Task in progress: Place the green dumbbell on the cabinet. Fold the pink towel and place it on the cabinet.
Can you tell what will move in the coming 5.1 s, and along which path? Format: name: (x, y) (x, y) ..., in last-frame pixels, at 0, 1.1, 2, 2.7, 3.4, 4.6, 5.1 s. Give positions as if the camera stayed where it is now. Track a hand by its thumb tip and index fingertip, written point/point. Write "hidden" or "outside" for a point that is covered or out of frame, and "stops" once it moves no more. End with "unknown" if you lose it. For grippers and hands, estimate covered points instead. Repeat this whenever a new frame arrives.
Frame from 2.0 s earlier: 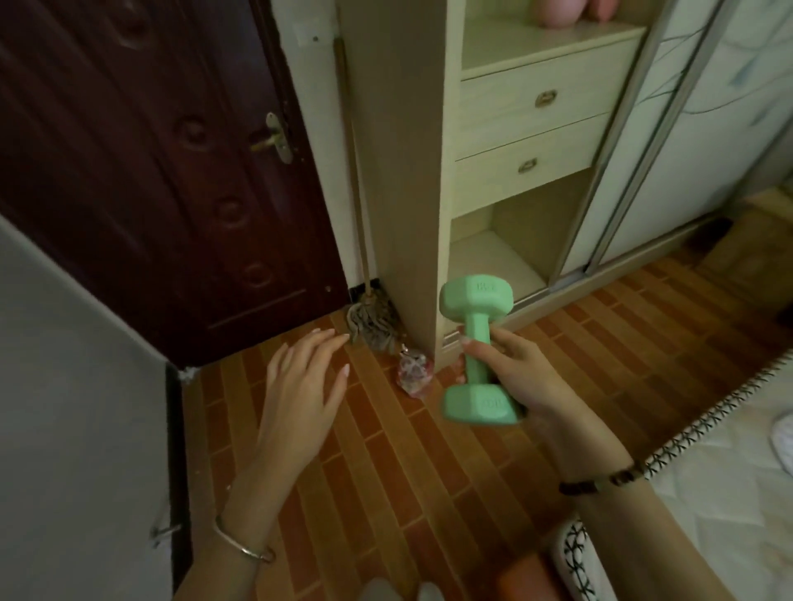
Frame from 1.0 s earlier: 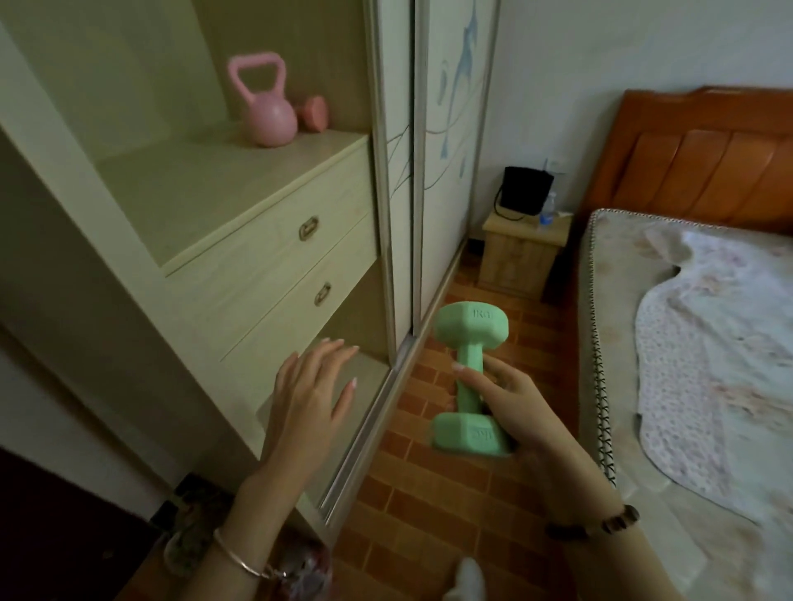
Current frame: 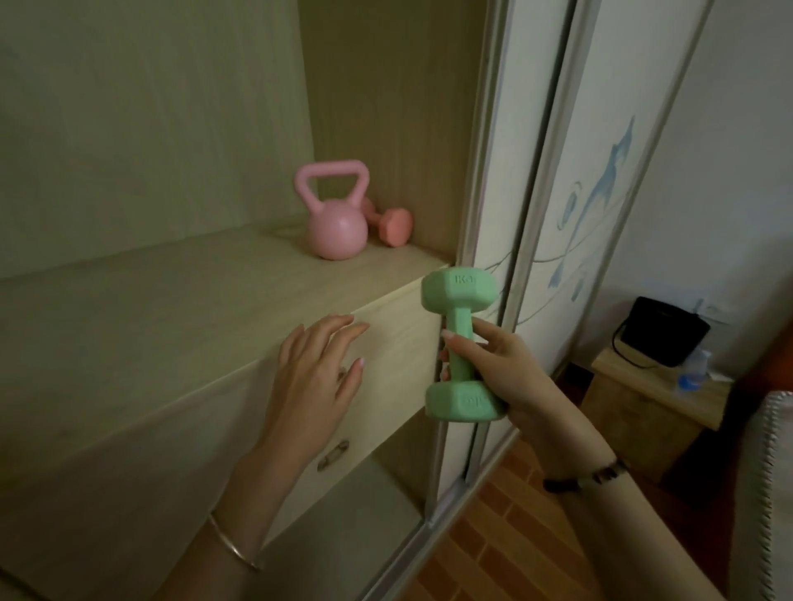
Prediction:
green dumbbell: (461, 344) (405, 234) (400, 235) (419, 223) hidden hidden hidden
left hand: (354, 359)/(362, 328) (361, 266)/(359, 247) (358, 272)/(358, 256) (320, 329)/(305, 306) outside unknown
right hand: (446, 335)/(443, 327) (395, 247)/(387, 236) (390, 261)/(385, 238) (382, 279)/(368, 256) (239, 586)/(173, 575) unknown

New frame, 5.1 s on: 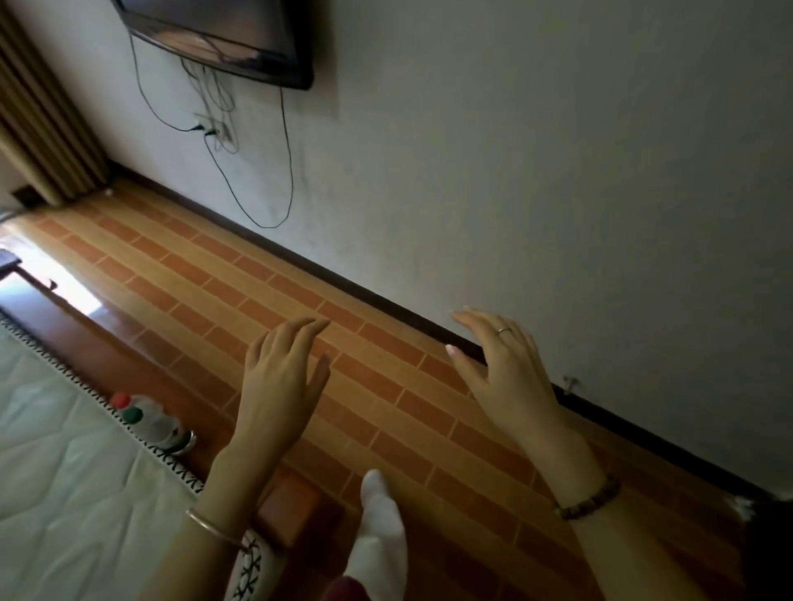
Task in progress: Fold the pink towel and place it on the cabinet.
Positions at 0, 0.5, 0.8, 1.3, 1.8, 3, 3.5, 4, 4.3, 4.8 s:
left hand: (327, 359)/(323, 321) (270, 242)/(262, 220) (235, 228)/(226, 210) (175, 174)/(160, 160) (99, 151)/(85, 141) outside outside outside outside outside
right hand: (450, 346)/(452, 312) (350, 208)/(349, 192) (302, 192)/(299, 180) (221, 135)/(214, 127) (143, 119)/(133, 110) outside outside outside outside outside

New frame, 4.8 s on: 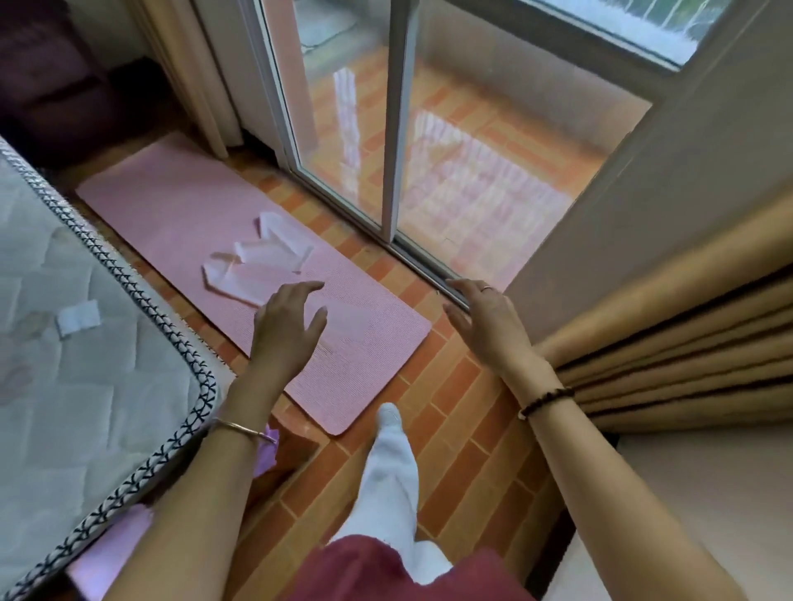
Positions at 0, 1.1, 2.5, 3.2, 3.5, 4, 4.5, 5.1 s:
long pale pink towel strip: (253, 263) (253, 263) (286, 292) (294, 297) (293, 301) stops
left hand: (321, 308)/(319, 286) (304, 223)/(296, 212) (359, 337)/(352, 330) (352, 344)/(351, 341) (339, 353)/(338, 354) (324, 347)/(322, 348) (347, 357)/(339, 353) (331, 348)/(331, 348)
right hand: (445, 305)/(449, 280) (351, 203)/(343, 192) (366, 321)/(363, 318) (359, 330)/(359, 328) (351, 331)/(347, 329) (346, 321)/(339, 317) (359, 336)/(354, 334) (349, 327)/(348, 327)

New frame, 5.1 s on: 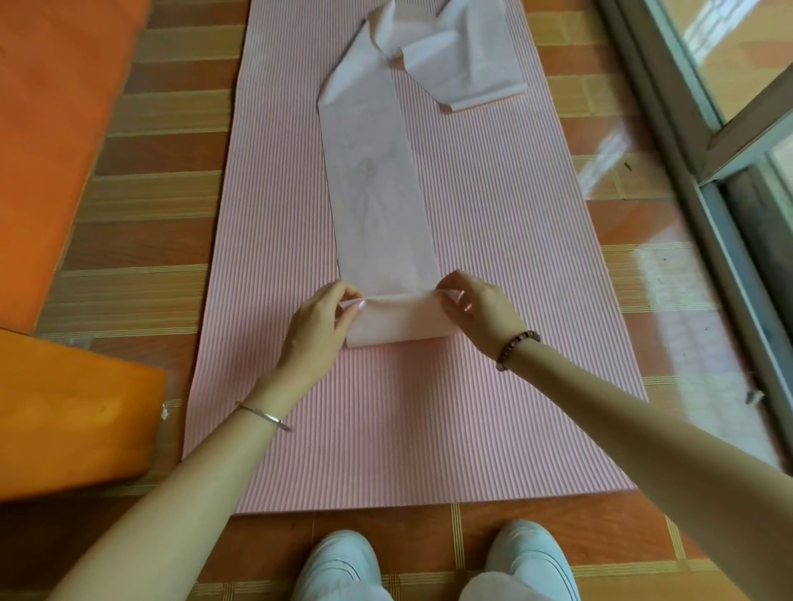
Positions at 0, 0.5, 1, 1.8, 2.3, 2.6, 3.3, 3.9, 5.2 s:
long pale pink towel strip: (384, 161) (380, 154) (379, 153) (377, 161) (380, 161) (383, 159) (395, 169) (398, 173) (401, 174)
left hand: (358, 305)/(356, 304) (347, 280)/(346, 264) (360, 309)/(357, 308) (350, 276)/(344, 262) (356, 307)/(357, 300) (362, 328)/(359, 302) (344, 281)/(340, 273) (353, 319)/(347, 286) (350, 261)/(349, 246)
right hand: (443, 293)/(441, 292) (435, 274)/(433, 254) (434, 302)/(435, 301) (431, 266)/(431, 243) (433, 307)/(427, 297) (435, 309)/(427, 296) (427, 259)/(427, 256) (432, 307)/(431, 275) (441, 256)/(445, 251)

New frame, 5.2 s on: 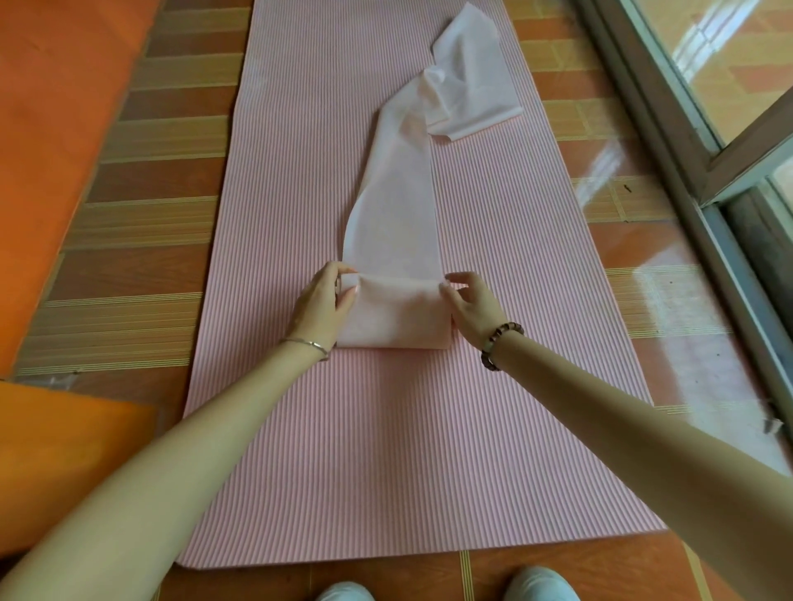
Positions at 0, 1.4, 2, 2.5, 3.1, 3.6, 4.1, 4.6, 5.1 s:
long pale pink towel strip: (401, 201) (405, 207) (402, 209) (410, 220) (410, 216) (428, 237) (427, 231) (432, 229) (437, 249)
left hand: (349, 289)/(348, 273) (354, 293)/(352, 287) (359, 338)/(358, 326) (362, 327)/(355, 318) (363, 351)/(365, 328) (369, 339)/(366, 333) (373, 315)/(374, 293) (381, 335)/(380, 328) (390, 366)/(386, 359)
right hand: (444, 283)/(447, 277) (448, 285)/(442, 278) (439, 335)/(438, 327) (445, 313)/(443, 306) (439, 356)/(438, 327) (452, 335)/(450, 328) (451, 316)/(451, 292) (448, 334)/(446, 335) (447, 362)/(451, 356)

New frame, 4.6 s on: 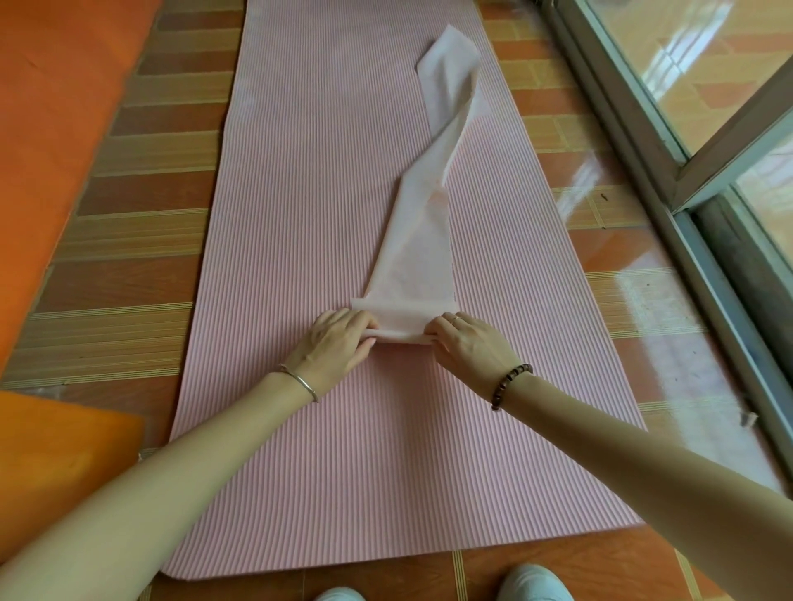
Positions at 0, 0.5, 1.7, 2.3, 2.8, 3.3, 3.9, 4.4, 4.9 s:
long pale pink towel strip: (418, 235) (423, 255) (421, 260) (427, 251) (427, 249) (423, 259) (422, 248) stops
left hand: (370, 340)/(369, 333) (379, 369)/(375, 363) (385, 399)/(383, 390) (378, 324)/(376, 301) (374, 374)/(378, 346) (381, 359)/(376, 351) (377, 358)/(378, 329) (380, 349)/(376, 342) (380, 322)/(374, 298)
right hand: (435, 337)/(434, 339) (435, 364)/(439, 359) (431, 392)/(423, 380) (461, 325)/(458, 303) (449, 377)/(449, 356) (460, 352)/(457, 347) (456, 359)/(457, 330) (454, 352)/(452, 351) (459, 321)/(463, 299)

